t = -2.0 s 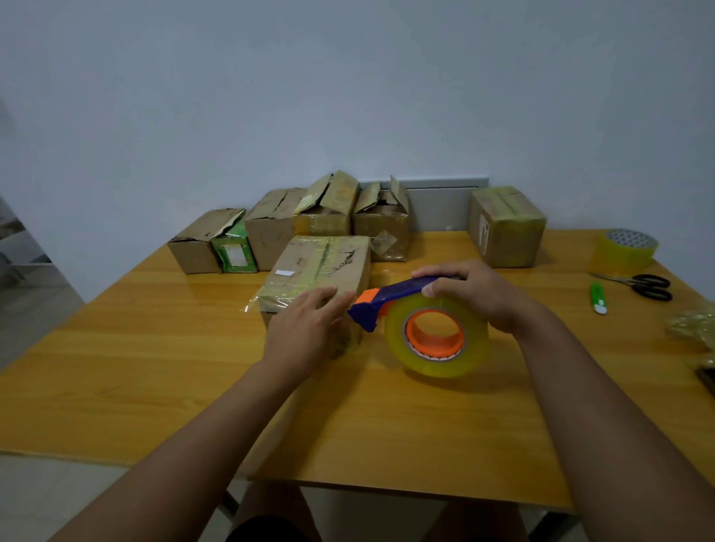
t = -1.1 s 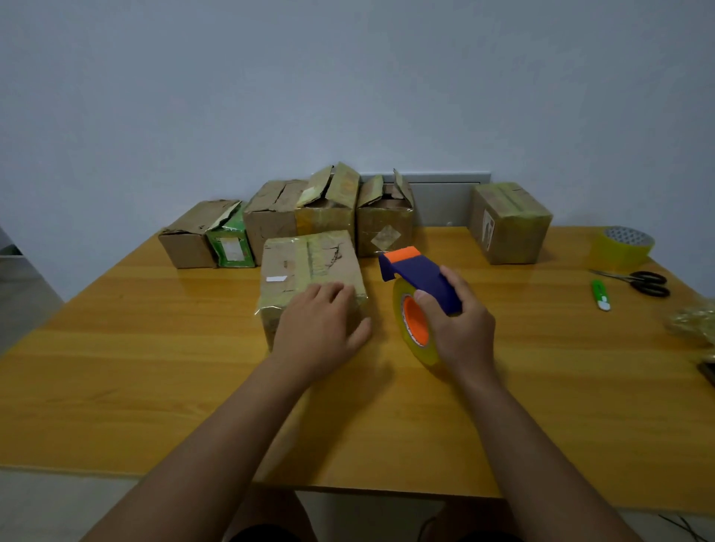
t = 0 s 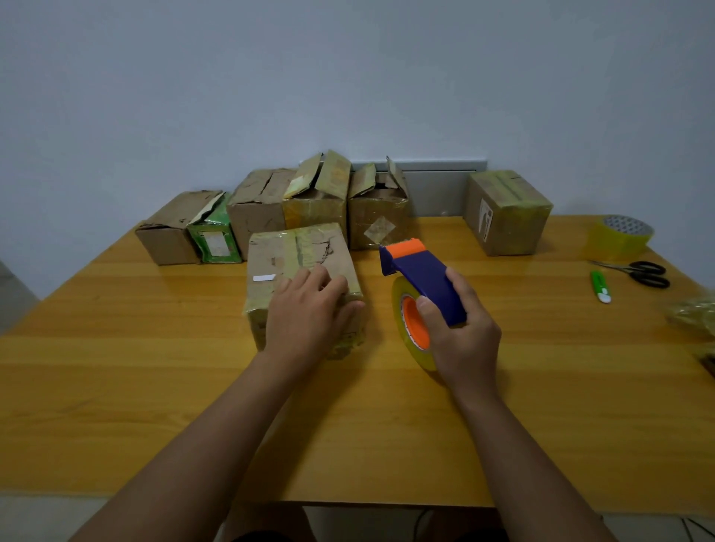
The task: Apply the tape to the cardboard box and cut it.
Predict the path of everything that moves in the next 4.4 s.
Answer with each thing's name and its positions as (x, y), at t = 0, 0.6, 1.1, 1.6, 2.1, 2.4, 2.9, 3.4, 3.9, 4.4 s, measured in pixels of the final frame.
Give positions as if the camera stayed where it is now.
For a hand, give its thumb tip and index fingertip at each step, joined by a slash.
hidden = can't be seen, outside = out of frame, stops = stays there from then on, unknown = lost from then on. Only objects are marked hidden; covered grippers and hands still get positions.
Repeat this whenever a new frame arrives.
blue and orange tape dispenser with tape roll: (421, 298) (421, 299) (420, 300) (420, 301) (401, 296) stops
wide taped cardboard box with small white sticker: (304, 283) (304, 283) (306, 283) (298, 289) (306, 287) (308, 287) (265, 303) (256, 309) stops
left hand: (361, 301)/(339, 293) (342, 309)/(337, 293) (321, 300)/(312, 295) (307, 311)/(300, 283) (323, 310)/(307, 299) (308, 309)/(306, 297) (315, 320)/(297, 313) (307, 344)/(299, 307) (305, 342)/(300, 306) (319, 350)/(301, 308)
right hand: (423, 298)/(455, 266) (423, 299)/(454, 265) (424, 300)/(454, 266) (426, 302)/(456, 267) (395, 292)/(430, 261) (396, 299)/(434, 268) (397, 305)/(435, 270) (400, 309)/(436, 271) (400, 307)/(437, 272) (395, 305)/(433, 269)

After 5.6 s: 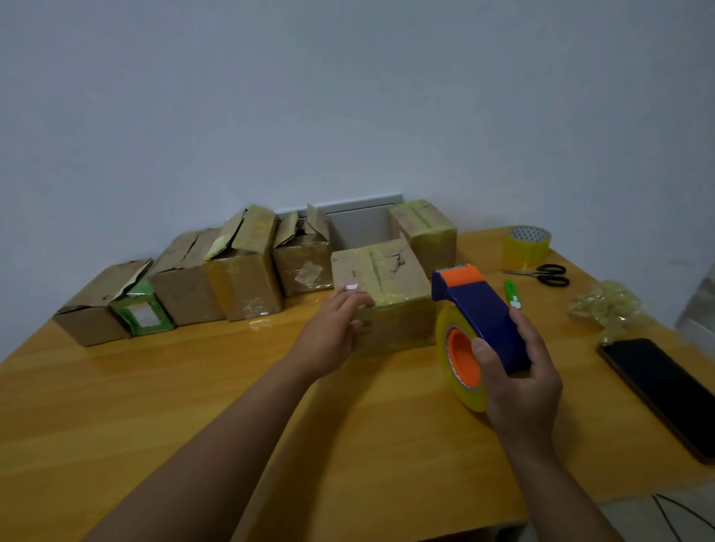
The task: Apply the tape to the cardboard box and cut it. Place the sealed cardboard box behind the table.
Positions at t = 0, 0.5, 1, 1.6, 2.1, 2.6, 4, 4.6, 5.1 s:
blue and orange tape dispenser with tape roll: (474, 333) (428, 322) (416, 316) (417, 316) (414, 321) (392, 352) (274, 336) (262, 322) (251, 325)
wide taped cardboard box with small white sticker: (382, 295) (376, 260) (372, 245) (357, 239) stops
small cardboard box with printed lettering and tape patch: (303, 253) (303, 253) (303, 253) (307, 251) (316, 273) (292, 339) (217, 397) (213, 392) (213, 392)
left hand: (357, 319)/(371, 303) (362, 289)/(370, 265) (361, 271)/(362, 235) (320, 263)/(316, 232) (320, 268)/(328, 251) (301, 377)/(306, 330) (184, 312)/(219, 328) (175, 280)/(198, 290) (182, 315)/(186, 324)
right hand: (486, 345)/(515, 306) (430, 332)/(459, 298) (416, 332)/(441, 297) (418, 335)/(445, 296) (413, 336)/(437, 301) (404, 359)/(422, 313) (307, 317)/(294, 267) (291, 300)/(278, 254) (278, 306)/(261, 254)

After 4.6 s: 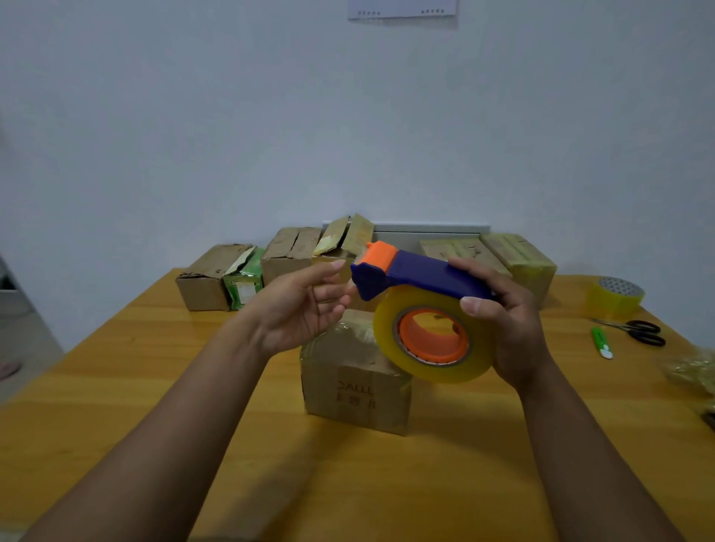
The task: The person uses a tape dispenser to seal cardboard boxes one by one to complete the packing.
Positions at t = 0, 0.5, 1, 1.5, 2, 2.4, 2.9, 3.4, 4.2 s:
blue and orange tape dispenser with tape roll: (428, 315) (422, 316) (423, 312) (456, 314) (461, 335) (453, 334) (457, 334) (438, 290) (433, 312)
left hand: (346, 266)/(353, 278) (346, 297)/(346, 306) (340, 279)/(350, 288) (313, 265)/(309, 273) (309, 301)/(312, 302) (308, 298)/(312, 299) (308, 287)/(312, 298) (311, 288)/(315, 297) (305, 308)/(308, 311)
right hand: (465, 301)/(450, 260) (455, 304)/(439, 257) (451, 295)/(433, 253) (484, 293)/(463, 254) (470, 313)/(450, 282) (458, 309)/(437, 283) (458, 311)/(438, 284) (460, 261)/(443, 235) (442, 279)/(426, 257)

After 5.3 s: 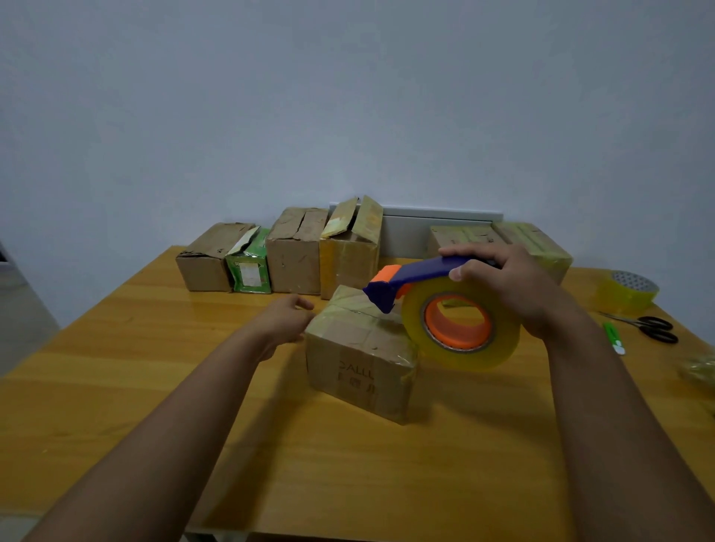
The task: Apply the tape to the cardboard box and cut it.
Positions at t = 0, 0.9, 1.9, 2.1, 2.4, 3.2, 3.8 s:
blue and orange tape dispenser with tape roll: (451, 310) (450, 309) (471, 355) (460, 356) (455, 359) (503, 404) (522, 429)
small cardboard box with printed lettering and tape patch: (361, 354) (368, 357) (369, 353) (363, 348) (360, 343) (375, 347) (379, 347)
left hand: (319, 311)/(320, 311) (384, 354)/(354, 287) (409, 369)/(391, 306) (404, 362)/(393, 302) (415, 356)/(404, 308) (410, 354)/(417, 316) (408, 351)/(420, 325)
right hand: (452, 269)/(438, 251) (446, 270)/(436, 250) (484, 341)/(474, 302) (475, 345)/(465, 304) (477, 358)/(466, 310) (510, 398)/(505, 351) (521, 415)/(515, 371)

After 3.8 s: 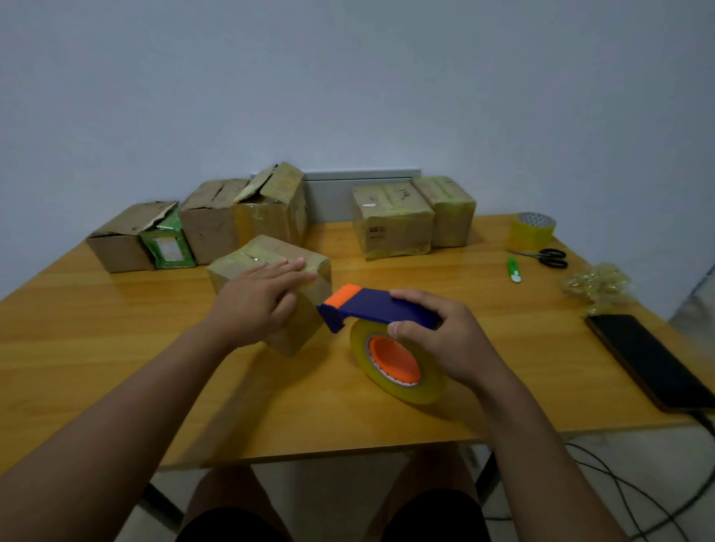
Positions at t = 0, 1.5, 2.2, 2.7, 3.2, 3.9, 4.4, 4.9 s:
blue and orange tape dispenser with tape roll: (390, 340) (365, 317) (376, 307) (317, 274) (301, 277) (316, 281) (329, 282) (344, 269)
small cardboard box with printed lettering and tape patch: (274, 292) (266, 284) (266, 284) (257, 287) stops
left hand: (295, 289)/(315, 269) (276, 296)/(273, 246) (273, 292)/(276, 253) (241, 214)/(268, 257) (222, 234)/(246, 258) (251, 262)/(255, 275) (251, 258)/(253, 272) (215, 234)/(225, 253)
right hand: (386, 327)/(387, 293) (368, 303)/(377, 273) (403, 289)/(398, 261) (350, 254)/(331, 223) (331, 255)/(312, 224) (327, 275)/(319, 232) (339, 275)/(336, 245) (350, 255)/(348, 231)

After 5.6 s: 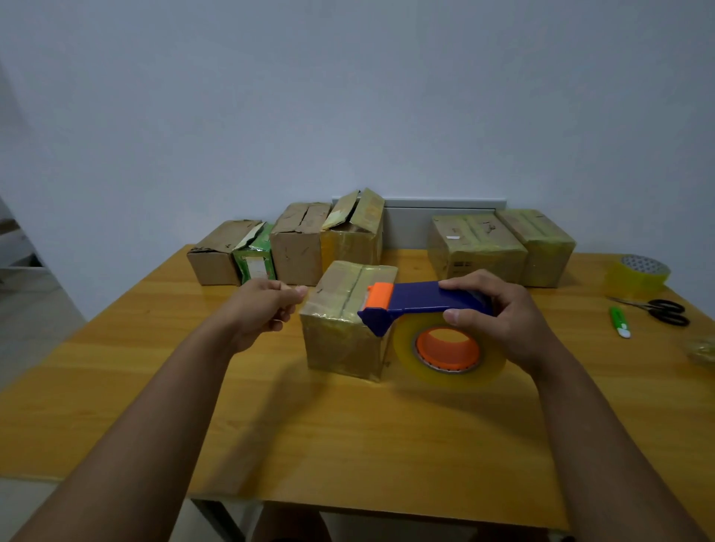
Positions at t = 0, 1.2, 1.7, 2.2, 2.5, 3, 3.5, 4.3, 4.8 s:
blue and orange tape dispenser with tape roll: (440, 331) (434, 336) (431, 341) (474, 357) (473, 363) (471, 382) (442, 332) (433, 331) (433, 332)
left hand: (306, 291)/(298, 305) (302, 290)/(297, 289) (358, 336)/(352, 317) (353, 336)/(357, 314) (359, 347)/(375, 309) (361, 341)/(379, 305) (395, 341)/(370, 309) (387, 340)/(367, 311) (379, 327)/(364, 309)
right hand: (449, 315)/(439, 287) (440, 328)/(432, 294) (438, 332)/(432, 297) (482, 346)/(471, 312) (461, 358)/(453, 324) (447, 352)/(441, 336) (444, 315)/(461, 295) (432, 329)/(457, 306) (435, 329)/(456, 305)

